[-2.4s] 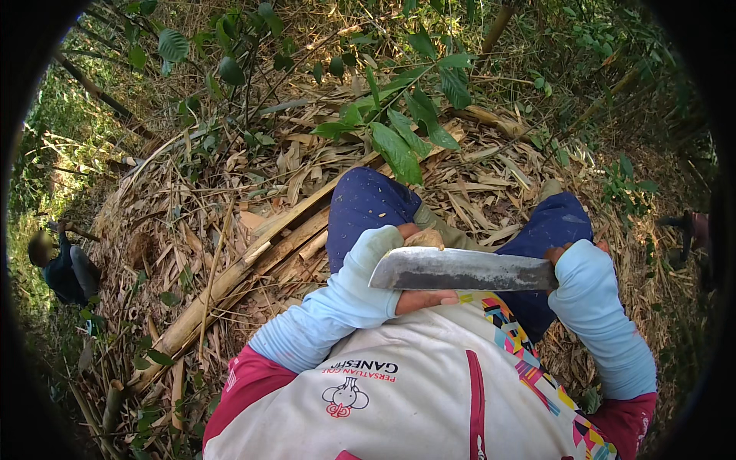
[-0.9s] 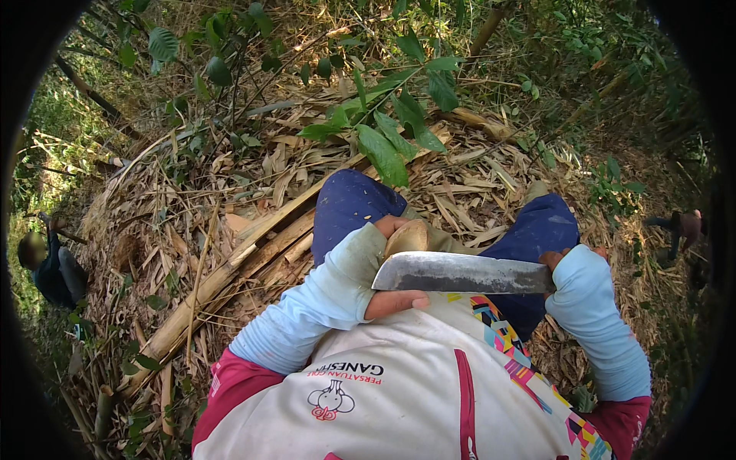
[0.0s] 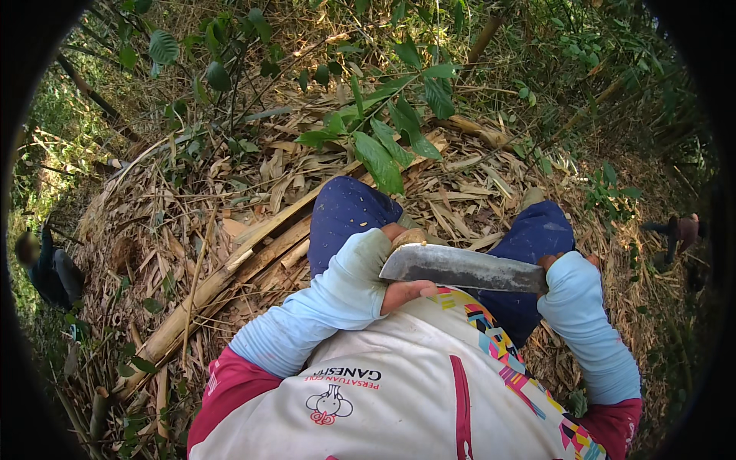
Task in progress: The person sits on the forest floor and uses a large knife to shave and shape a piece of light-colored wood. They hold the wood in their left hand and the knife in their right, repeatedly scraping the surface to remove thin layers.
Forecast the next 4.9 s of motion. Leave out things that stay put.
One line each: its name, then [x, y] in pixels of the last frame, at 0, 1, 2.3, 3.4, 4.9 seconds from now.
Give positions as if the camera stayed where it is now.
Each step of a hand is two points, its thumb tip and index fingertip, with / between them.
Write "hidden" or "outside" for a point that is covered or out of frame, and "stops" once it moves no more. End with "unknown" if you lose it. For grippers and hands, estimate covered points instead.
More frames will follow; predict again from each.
large steel knife: [474, 269] [487, 230] [468, 280] [479, 271] [484, 280]
light-colored carved wood piece: [409, 239] [404, 253] [401, 247] [407, 291] [417, 254]
left hand: [433, 293]/[421, 252] [427, 280]/[412, 236] [421, 319]/[410, 248] [437, 316]/[436, 271] [447, 309]/[411, 264]
right hand: [541, 292]/[544, 272] [534, 281]/[537, 255] [549, 297]/[545, 273] [558, 296]/[556, 271] [569, 296]/[567, 276]

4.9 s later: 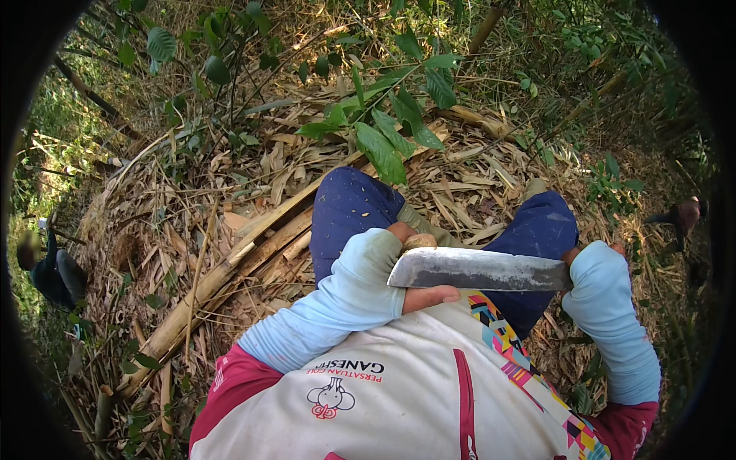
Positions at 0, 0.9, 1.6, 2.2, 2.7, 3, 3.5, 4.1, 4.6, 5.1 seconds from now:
large steel knife: [488, 270] [486, 265] [493, 259] [496, 254] [484, 224] [487, 186] [383, 248] [369, 248] [375, 211] [439, 164]
light-colored carved wood piece: [420, 243] [403, 239] [412, 232] [418, 227] [413, 246] [370, 217] [300, 216] [304, 219] [301, 235] [298, 244]
left hand: [450, 298]/[414, 253] [429, 274]/[418, 235] [440, 288]/[425, 233] [440, 281]/[417, 224] [437, 267]/[414, 237] [401, 234]/[385, 209] [320, 272]/[333, 227] [315, 264]/[310, 226] [318, 239]/[314, 221] [266, 223]/[288, 192]
right hand: [573, 287]/[571, 266] [555, 291]/[557, 265] [571, 280]/[571, 258] [570, 274]/[575, 254] [543, 265]/[548, 245] [514, 273]/[516, 236] [462, 279]/[448, 244] [449, 279]/[436, 246] [445, 269]/[440, 237] [451, 247]/[456, 219]

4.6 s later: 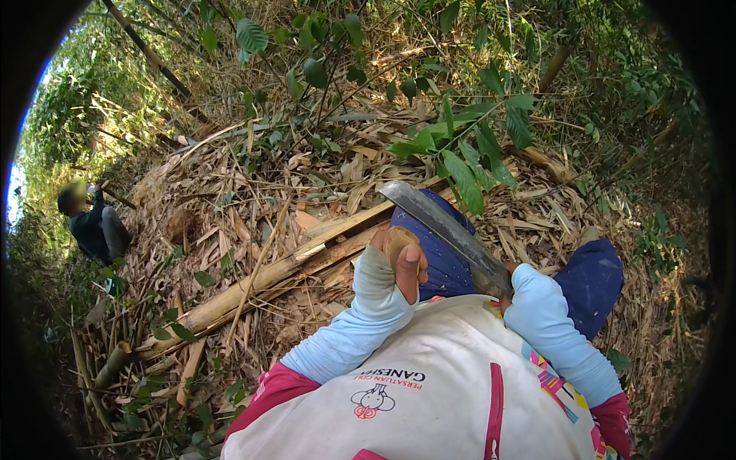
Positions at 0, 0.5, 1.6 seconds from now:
large steel knife: [455, 236] [516, 201] [533, 178]
light-colored carved wood piece: [399, 245] [392, 253] [399, 228]
left hand: [419, 251]/[409, 235] [369, 228]/[387, 203] [413, 242]/[402, 226]
right hand: [508, 299]/[509, 269] [515, 280]/[523, 255] [523, 271]/[540, 239]

